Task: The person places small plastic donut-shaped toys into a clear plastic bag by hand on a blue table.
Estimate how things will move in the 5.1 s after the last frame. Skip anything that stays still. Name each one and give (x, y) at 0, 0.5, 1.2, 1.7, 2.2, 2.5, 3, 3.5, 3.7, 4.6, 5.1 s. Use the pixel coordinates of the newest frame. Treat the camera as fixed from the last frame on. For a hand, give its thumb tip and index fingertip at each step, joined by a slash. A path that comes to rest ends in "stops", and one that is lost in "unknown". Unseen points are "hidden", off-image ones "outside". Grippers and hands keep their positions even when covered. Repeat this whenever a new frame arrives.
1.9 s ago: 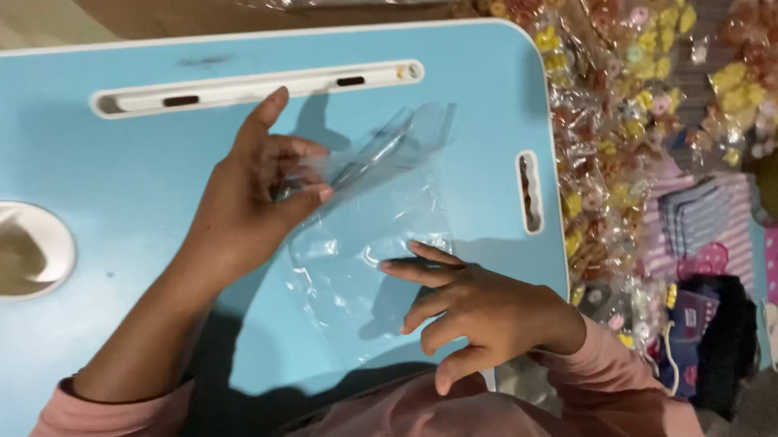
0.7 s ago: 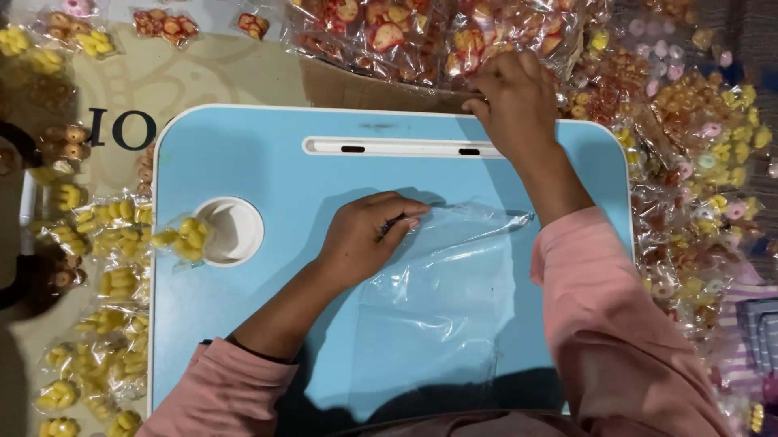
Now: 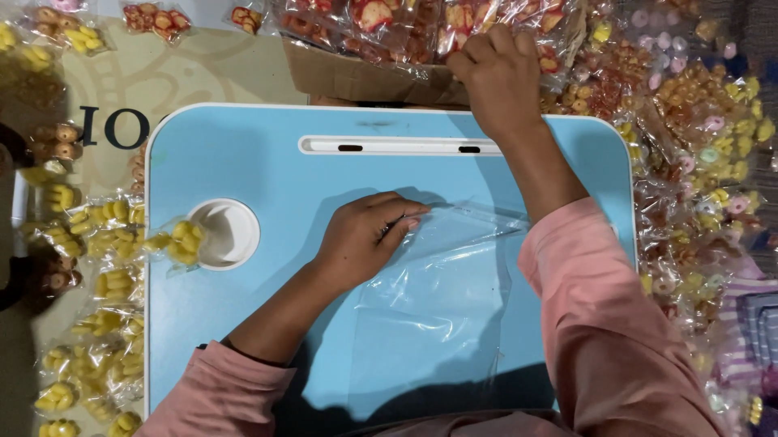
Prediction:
clear plastic bag: (432, 303) (429, 292) (538, 237) (511, 255) (517, 261) (517, 261) (517, 261) (499, 309) (531, 267) (515, 230) (505, 231)
large pack of red-brown toys: hidden hidden hidden (645, 240) (648, 228) (686, 216) outside (311, 174) stops
large pack of yellow toys: hidden hidden hidden (637, 156) (637, 156) (637, 156) (637, 156) (637, 156) (637, 156) (637, 156) (662, 172)
left hand: (412, 218)/(426, 211) (412, 222)/(418, 186) (493, 367)/(495, 278) (472, 316)/(460, 299) (469, 312)/(467, 294) (470, 311)/(469, 291) (469, 317)/(472, 298) (461, 328)/(471, 306) (464, 331)/(476, 306) (468, 302)/(492, 265) (466, 302)/(490, 263)
right hand: (465, 63)/(459, 64) (466, 152)/(438, 138) (499, 337)/(484, 312) (682, 227)/(710, 193) (656, 225)/(655, 228) (715, 221)/(719, 214) outside (486, 181)/(492, 116) (700, 150)/(702, 124) (573, 184)/(585, 150) (648, 200)/(671, 172)

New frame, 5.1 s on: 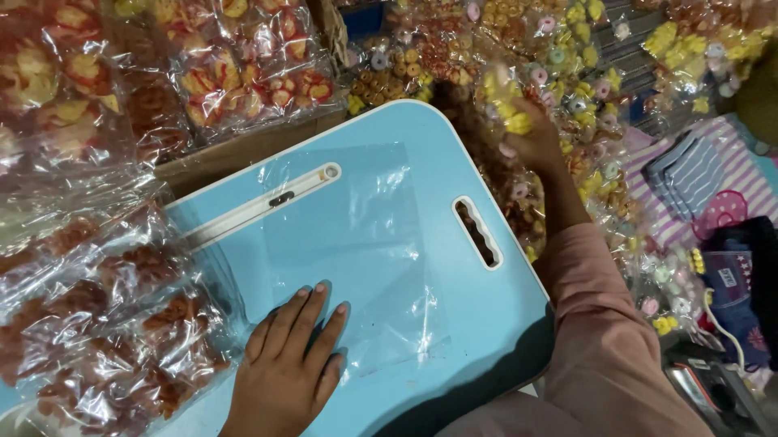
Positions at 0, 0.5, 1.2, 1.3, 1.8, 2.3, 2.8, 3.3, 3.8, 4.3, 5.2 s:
clear plastic bag: (346, 261) (346, 261) (320, 247) (308, 247) (330, 248) (330, 248) (330, 248) (330, 248) (330, 248) (330, 248) (320, 253)
large pack of yellow toys: (504, 103) (565, 46) (85, 319) (53, 318) (90, 301) stops
small packet of brown toy donuts: hidden hidden hidden hidden hidden hidden hidden (487, 194) (352, 310) (354, 326) (355, 364)
packet with pink toy donut: hidden hidden hidden hidden (509, 146) (507, 151) (504, 155) (457, 172) (441, 201) stops
left hand: (341, 354)/(344, 305) (342, 354)/(344, 310) (279, 349)/(279, 320) (270, 346)/(265, 315) (348, 352)/(333, 301) (366, 348)/(348, 296) (349, 347)/(333, 296) (341, 349)/(320, 303) (339, 349)/(318, 300) (326, 349)/(315, 301) (338, 345)/(325, 302)
right hand: (503, 138)/(509, 102) (619, 69)/(584, 57) (168, 423)/(87, 378) (164, 431)/(73, 385) (514, 110)/(504, 97) (520, 141)/(580, 106) (525, 155)/(523, 157) (489, 169)/(493, 126) (405, 381)/(399, 344) (371, 387)/(353, 352) (386, 422)/(365, 395)

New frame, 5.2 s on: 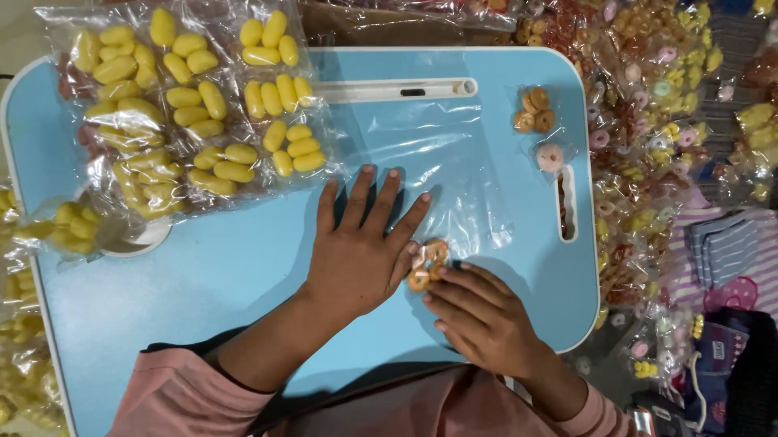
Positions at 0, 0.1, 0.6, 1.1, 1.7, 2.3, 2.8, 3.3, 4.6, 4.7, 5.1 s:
clear plastic bag: (419, 158) (421, 160) (408, 238) (448, 254) (429, 234) (441, 251) (438, 249) (433, 254) (460, 251) (430, 243) (430, 243)
small packet of brown toy donuts: (427, 265) (451, 213) (420, 257) (448, 201) (426, 252) (414, 215) (396, 175) (391, 166) (408, 129) stops
left hand: (419, 241)/(429, 195) (415, 246)/(433, 197) (459, 352)/(474, 304) (422, 254)/(410, 187) (427, 281)/(424, 204) (428, 309)/(445, 224) (425, 315)/(445, 232) (423, 312)/(438, 225) (408, 256)/(402, 184) (407, 252)/(403, 186) (403, 247)/(404, 183)
right hand: (435, 325)/(423, 296) (440, 289)/(438, 249) (431, 338)/(422, 285) (427, 281)/(435, 228) (449, 308)/(430, 286) (422, 278)/(419, 242) (421, 263)/(419, 208) (409, 268)/(424, 204) (628, 309)/(583, 304) (600, 182)/(593, 169) (515, 108)/(530, 62)

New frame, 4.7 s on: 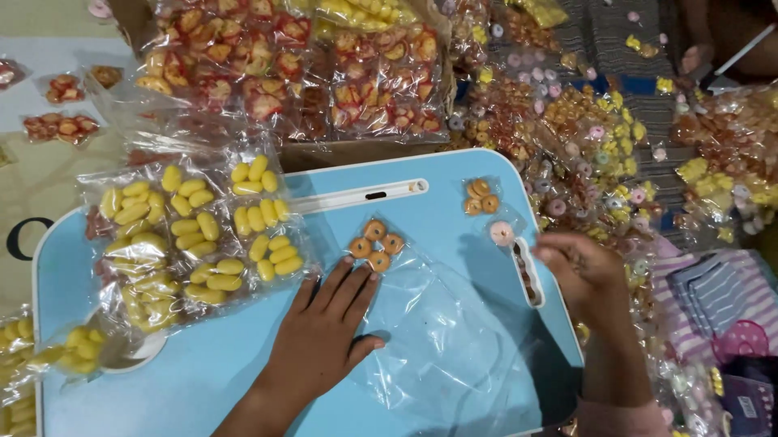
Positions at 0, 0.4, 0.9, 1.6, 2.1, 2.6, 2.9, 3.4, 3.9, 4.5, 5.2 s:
small packet of brown toy donuts: (480, 198) (469, 195) (389, 251) (381, 250) (380, 256) (387, 274) (380, 271) (380, 262) (390, 253) (388, 263) (389, 276)
left hand: (386, 339)/(374, 278) (381, 334)/(376, 275) (376, 254)/(378, 226) (378, 263)/(375, 232) (385, 269)/(371, 226) (381, 284)/(371, 223) (372, 268)/(373, 228) (370, 260)/(367, 232) (385, 274)/(371, 230) (364, 251)/(379, 245) (374, 261)/(380, 262)
right hand: (545, 254)/(539, 243) (465, 200)/(470, 163) (388, 272)/(392, 227) (384, 260)/(388, 245) (379, 267)/(387, 219) (387, 258)/(391, 233) (385, 261)/(389, 232) (383, 265)/(390, 234) (404, 237)/(406, 216) (403, 241)/(401, 237) (393, 256)/(396, 252)

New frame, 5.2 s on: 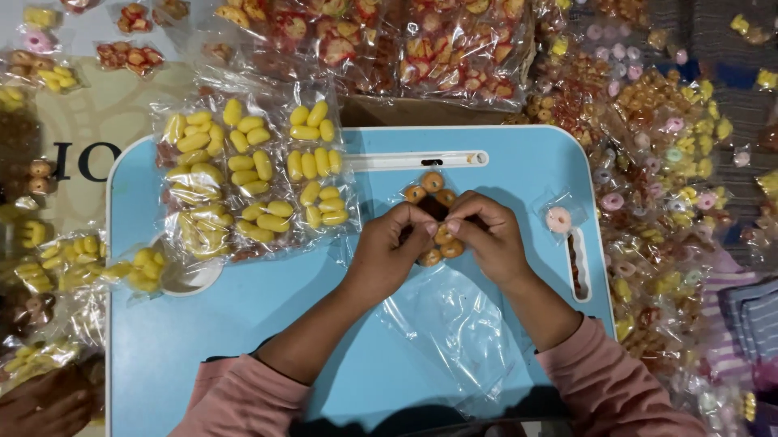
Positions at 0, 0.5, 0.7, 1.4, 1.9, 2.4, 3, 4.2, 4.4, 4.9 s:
small packet of brown toy donuts: (441, 243) (458, 250) (462, 248) (460, 254) (441, 244) (426, 238) (432, 228) (434, 229) (427, 224) (438, 235)
left hand: (431, 225)/(435, 228) (442, 238)/(427, 245) (446, 241)/(427, 248) (452, 254)/(452, 228) (428, 224)/(429, 224) (405, 211)/(411, 221) (400, 212)/(402, 194) (414, 213)/(417, 216) (395, 205)/(402, 203) (426, 217)/(433, 210)
right hand: (448, 223)/(452, 220) (472, 221)/(475, 231) (474, 211)/(475, 223) (478, 210)/(460, 224) (451, 236)/(452, 233) (459, 225)/(464, 231) (449, 233)/(451, 215) (471, 206)/(463, 209) (435, 247)/(437, 201) (452, 235)/(457, 214)

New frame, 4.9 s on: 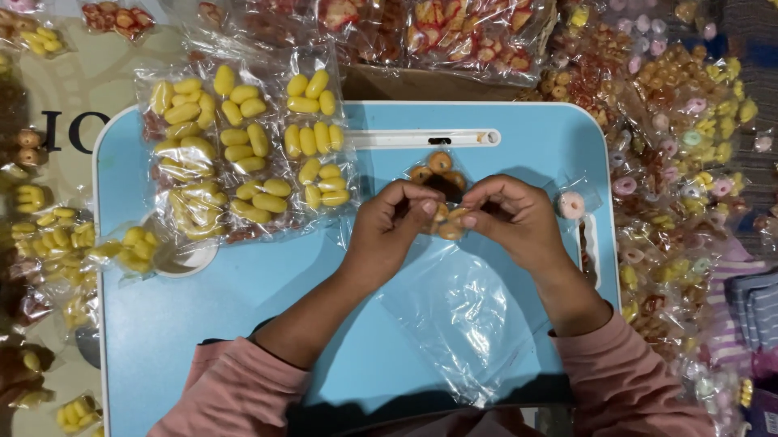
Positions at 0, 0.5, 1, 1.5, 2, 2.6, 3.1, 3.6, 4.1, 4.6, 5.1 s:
clear plastic bag: (447, 282) (447, 282) (447, 282) (447, 282) (447, 282) (442, 261) (454, 281) (461, 299) (461, 284) (467, 287) (469, 286)
small packet of brown toy donuts: (446, 221) (445, 214) (444, 223) (444, 210) (598, 351) (562, 376) (494, 311) (459, 311) (449, 256) (437, 255) (443, 255)
left hand: (435, 201)/(442, 195) (427, 200)/(428, 199) (446, 219)/(445, 217) (421, 199)/(423, 193) (454, 237)/(462, 229) (498, 331)/(491, 328) (539, 385)/(516, 382) (462, 291)/(464, 241) (444, 294)/(455, 215) stops
right hand: (461, 221)/(466, 199) (473, 201)/(480, 197) (447, 224)/(452, 215) (453, 234)/(465, 169) (620, 337)/(607, 340) (579, 365)/(566, 363) (531, 347)/(511, 310) (485, 331)/(479, 303) (473, 277)/(475, 241) (465, 325)/(463, 281) (456, 345)/(455, 280)

